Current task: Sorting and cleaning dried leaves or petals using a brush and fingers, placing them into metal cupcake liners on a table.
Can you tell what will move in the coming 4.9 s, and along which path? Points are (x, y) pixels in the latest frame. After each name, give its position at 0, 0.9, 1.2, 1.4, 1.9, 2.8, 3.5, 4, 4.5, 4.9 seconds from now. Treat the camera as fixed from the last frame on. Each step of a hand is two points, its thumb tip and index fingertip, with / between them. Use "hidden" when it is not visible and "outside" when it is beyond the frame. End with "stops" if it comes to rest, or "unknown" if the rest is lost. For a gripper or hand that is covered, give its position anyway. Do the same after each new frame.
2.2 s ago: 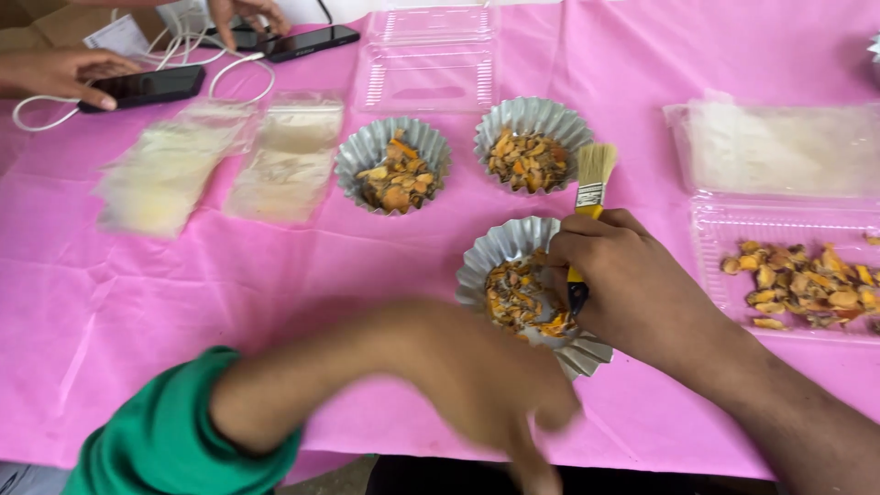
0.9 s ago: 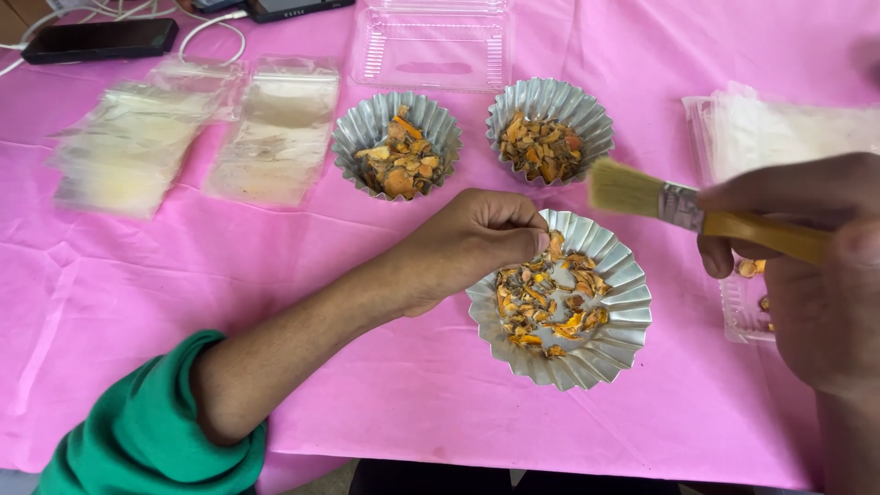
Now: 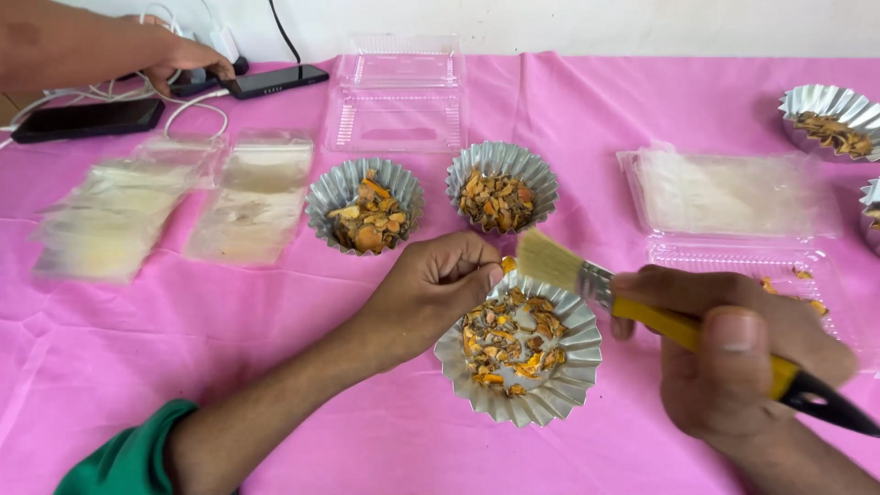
yellow-handled paintbrush: (657, 316) (572, 257) (564, 262) (565, 262) (555, 273) (622, 307) (649, 283) (561, 276) (826, 137) (573, 258)
dried orange piece: (507, 264) (503, 275) (512, 290) (519, 283) (515, 296) (488, 260) (493, 263) (517, 298) hidden hidden
left hand: (499, 272)/(489, 290) (499, 280)/(490, 298) (503, 289)/(494, 310) (503, 294)/(503, 300) (505, 301)/(495, 312) (476, 273)/(478, 276) (481, 266)/(486, 276) (503, 293)/(497, 311) (501, 311)/(497, 319) (490, 304)/(483, 315)
right hand: (706, 322)/(622, 299) (578, 292)/(528, 270) (534, 303)/(524, 274) (533, 295)/(525, 282) (527, 299)/(519, 294) (632, 317)/(592, 282) (661, 276)/(624, 262) (533, 315)/(525, 293) (780, 242)/(787, 177) (573, 333)/(510, 290)

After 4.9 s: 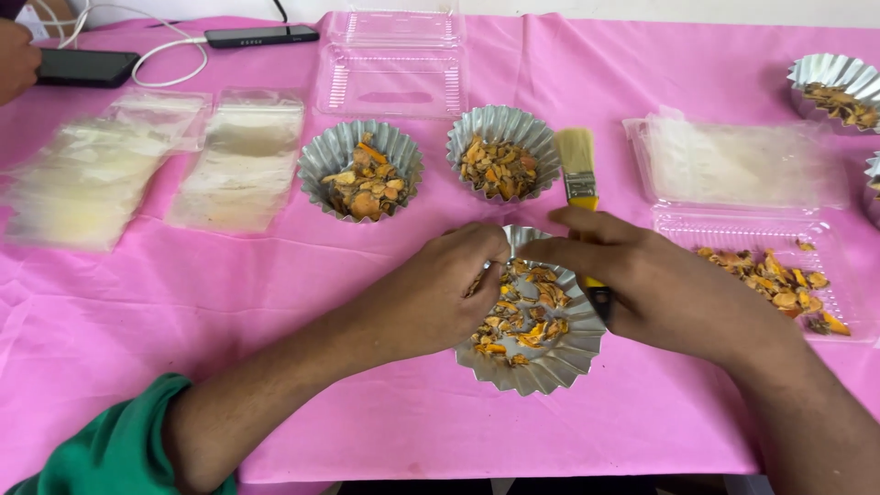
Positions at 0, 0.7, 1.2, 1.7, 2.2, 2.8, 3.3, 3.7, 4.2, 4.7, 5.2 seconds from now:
yellow-handled paintbrush: (586, 220) (579, 228) (581, 228) (600, 214) (584, 228) (585, 238) (653, 260) (639, 272) (656, 275) (690, 247) (674, 262)
pale dried sliver: hidden (524, 280) (531, 281) (519, 266) (532, 281) (532, 279) (523, 273) (516, 269) (507, 264) (510, 265) (503, 262)
left hand: (498, 268)/(491, 279) (513, 284)/(498, 291) (527, 287)/(515, 296) (501, 286)/(499, 292) (520, 286)/(513, 300) (515, 273)/(521, 289) (489, 235)/(476, 263) (490, 245)/(477, 267) (493, 256)/(489, 281) stops
right hand: (583, 299)/(520, 253) (543, 289)/(537, 286) (543, 284)/(532, 278) (556, 285)/(534, 261) (537, 286)/(537, 276) (553, 267)/(539, 272) (686, 247)/(618, 235) (658, 270)/(603, 254) (655, 283)/(620, 264) (642, 260)/(701, 268) (702, 283)/(665, 259)

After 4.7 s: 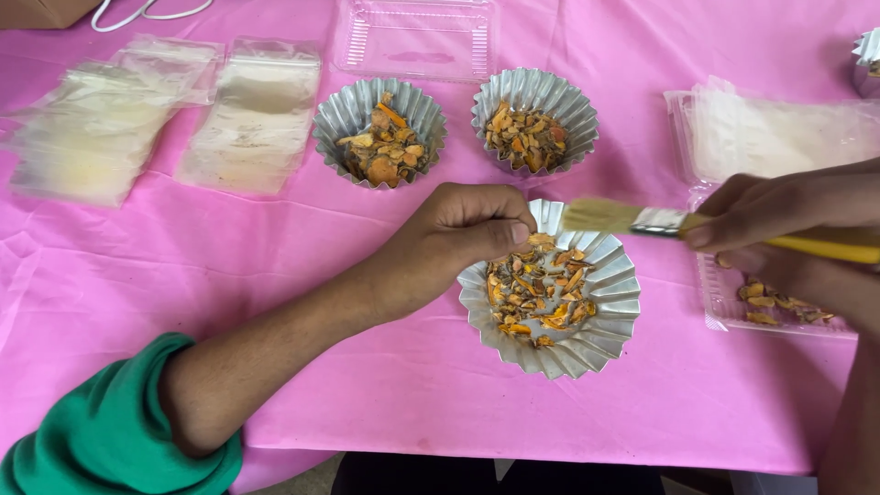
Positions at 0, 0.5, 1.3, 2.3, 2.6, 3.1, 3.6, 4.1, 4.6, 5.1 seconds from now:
yellow-handled paintbrush: (736, 231) (733, 245) (611, 193) (627, 204) (649, 230) (682, 217) (687, 170) (615, 193) (692, 150) (762, 111)
pale dried sliver: (542, 241) (534, 237) (556, 245) (543, 225) (538, 212) (529, 188) (548, 214) (566, 253) hidden hidden
left hand: (529, 231)/(511, 257) (524, 232)/(514, 253) (535, 240)/(541, 258) (518, 245)/(512, 247) (511, 190)/(496, 214) (510, 192)/(481, 221) (524, 217)/(514, 241) (543, 248)/(538, 268) (537, 251)/(539, 252) (491, 222)/(496, 221)
right hand: (680, 244)/(746, 255) (764, 270)/(722, 241) (569, 262)/(568, 226) (606, 232)/(593, 236) (663, 234)/(627, 220) (704, 218)/(658, 211) (699, 200)/(633, 186) (577, 275)/(575, 225) (804, 163)/(792, 189) (756, 194)/(666, 163)

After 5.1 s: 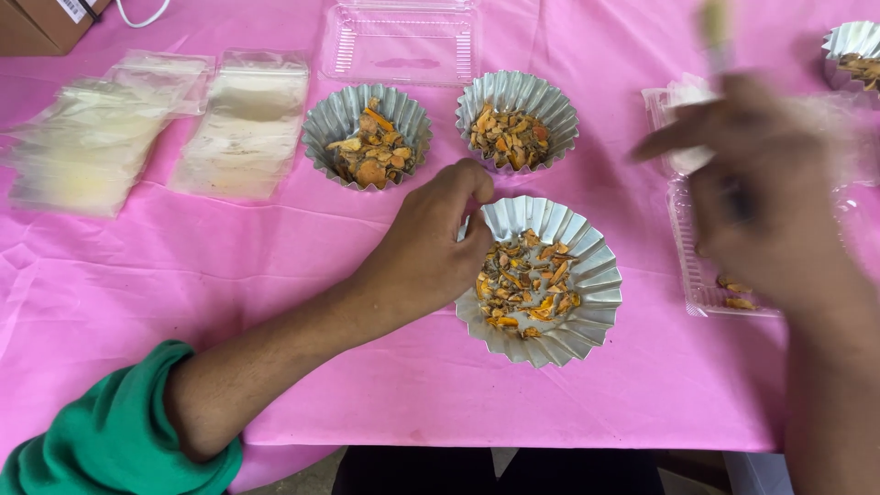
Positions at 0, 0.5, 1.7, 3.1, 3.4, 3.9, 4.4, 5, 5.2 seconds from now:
yellow-handled paintbrush: (725, 103) (584, 184) (612, 201) (637, 215) (577, 204) (593, 200) (631, 193) (621, 261) (660, 222)
small dried orange flake: hidden hidden (524, 240) (509, 209) (522, 238) (534, 242) (525, 221) (523, 215) (522, 213)
left hand: (475, 217)/(479, 216) (477, 242)/(500, 224) (514, 241)/(521, 252) (497, 214)/(489, 232) (515, 243)/(522, 249) (522, 236)/(526, 239) (515, 223)/(514, 238) (508, 213)/(523, 205) (514, 212)/(512, 228)
right hand: (724, 182)/(639, 156) (551, 257)/(530, 250) (566, 246)/(568, 235) (637, 225)/(599, 238) (571, 266)/(537, 232) (563, 247)/(544, 236) (609, 211)/(587, 196) (658, 306)/(581, 252) (658, 228)/(613, 215)

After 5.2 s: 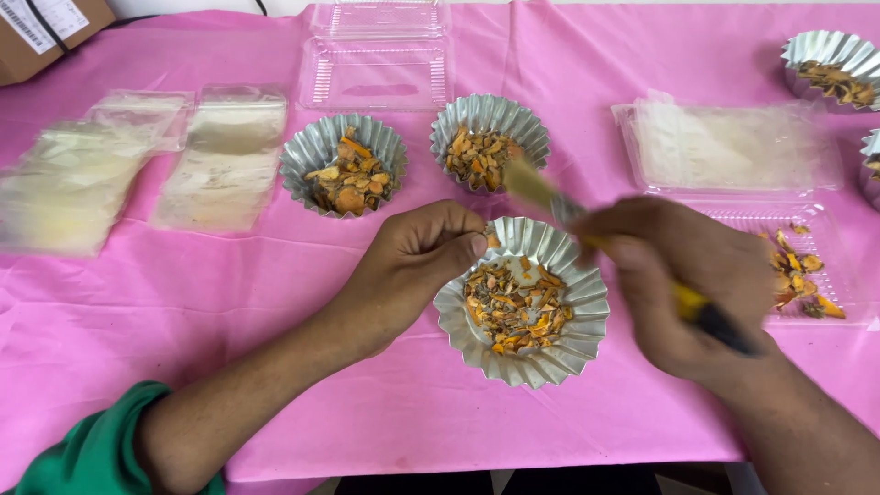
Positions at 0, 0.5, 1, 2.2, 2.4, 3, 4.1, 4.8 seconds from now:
yellow-handled paintbrush: (619, 247) (547, 238) hidden (563, 232) (563, 234) (635, 295) (580, 286) (592, 295)
small dried orange flake: (492, 239) (507, 268) hidden hidden hidden hidden hidden hidden
tiny dried brown flake: hidden hidden hidden (510, 280) (514, 280) (479, 255) (467, 233) (467, 231)
left hand: (484, 239)/(483, 255) (499, 265)/(504, 277) (473, 258)/(485, 251) (498, 280)/(498, 280) (507, 278)/(495, 297) (480, 247)/(448, 275) (464, 234)/(447, 262) (467, 229)/(441, 260)
right hand: (615, 255)/(576, 241) (527, 299)/(513, 251) outside/(828, 115) (522, 294)/(508, 271) (525, 296)/(512, 266) (628, 272)/(599, 271) (582, 280)/(551, 277) (597, 289)/(569, 269)

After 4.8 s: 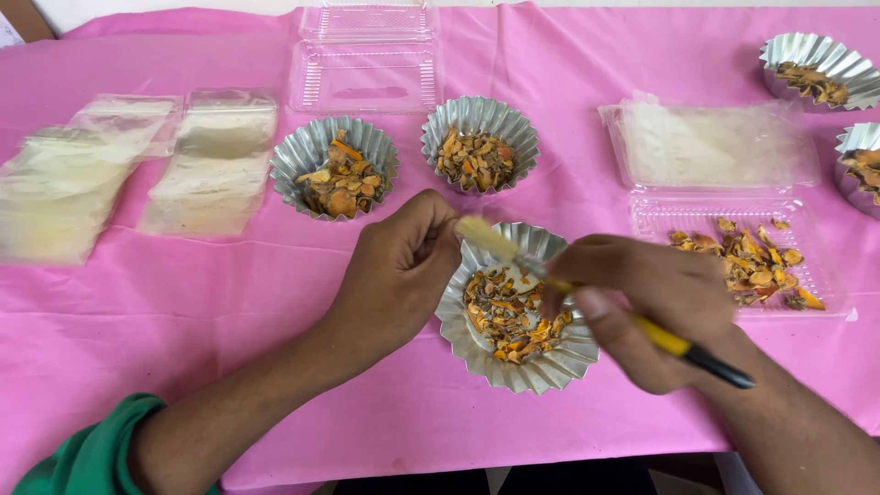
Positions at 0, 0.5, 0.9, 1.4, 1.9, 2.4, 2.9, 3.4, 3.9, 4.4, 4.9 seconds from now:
yellow-handled paintbrush: (584, 292) (547, 242) (687, 173) (652, 202) (557, 276) (561, 245) (562, 241) (581, 256) (629, 293) (595, 276) (614, 252)
tiny dried brown flake: (461, 231) (496, 266) hidden hidden hidden hidden hidden hidden hidden hidden hidden
bright orange dried piece: hidden hidden hidden hidden hidden (509, 270) (498, 270) (500, 268) (477, 246) (480, 249) (485, 253)
left hand: (461, 229)/(435, 260) (485, 256)/(466, 285) (493, 289)/(488, 296) (487, 281)/(483, 294) (489, 286)/(482, 303) (496, 260)/(481, 285) (486, 256)/(456, 290) (484, 256)/(465, 287) (471, 242)/(444, 276) (466, 245)/(451, 275) (468, 247)/(452, 277)
right hand: (589, 286)/(561, 266) (510, 294)/(502, 257) (654, 212)/(653, 220) (634, 243)/(606, 243) (554, 335)/(530, 339) (537, 296)/(522, 287) (525, 300)/(515, 270) (550, 289)/(534, 257) (609, 275)/(577, 259) (574, 264)/(546, 260) (603, 247)/(560, 249)

